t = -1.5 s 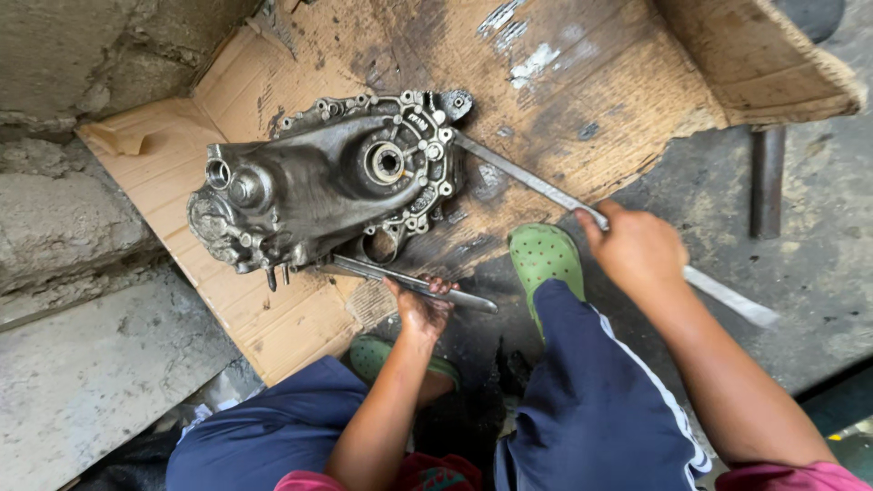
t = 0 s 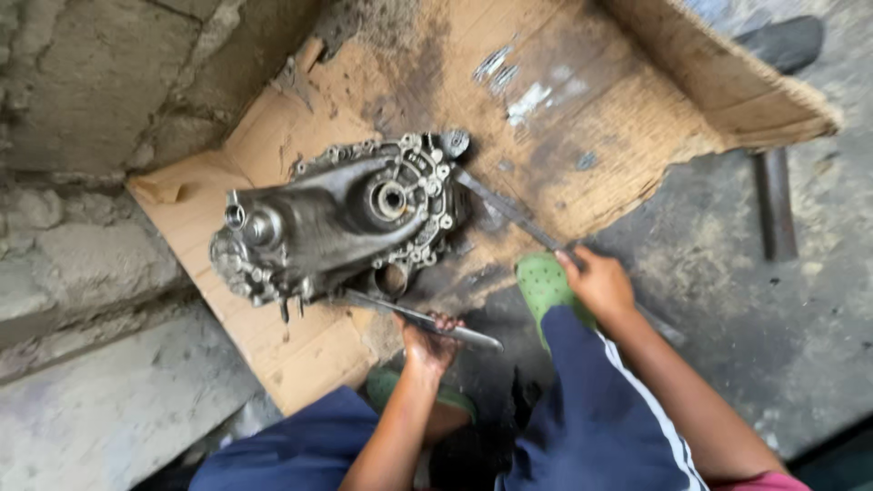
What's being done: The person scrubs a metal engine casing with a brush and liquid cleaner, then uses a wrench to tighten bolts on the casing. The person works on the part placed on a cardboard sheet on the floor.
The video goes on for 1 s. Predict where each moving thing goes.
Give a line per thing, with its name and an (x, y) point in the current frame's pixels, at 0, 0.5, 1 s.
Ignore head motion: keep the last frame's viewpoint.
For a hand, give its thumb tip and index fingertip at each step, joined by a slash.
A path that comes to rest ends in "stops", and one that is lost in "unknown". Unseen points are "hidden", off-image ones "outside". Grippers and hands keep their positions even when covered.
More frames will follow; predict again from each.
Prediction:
long flat steel pry bar: (567, 256) (604, 242) (618, 255)
right hand: (555, 251)/(571, 249) (574, 238)/(595, 234) (575, 244)/(598, 237)

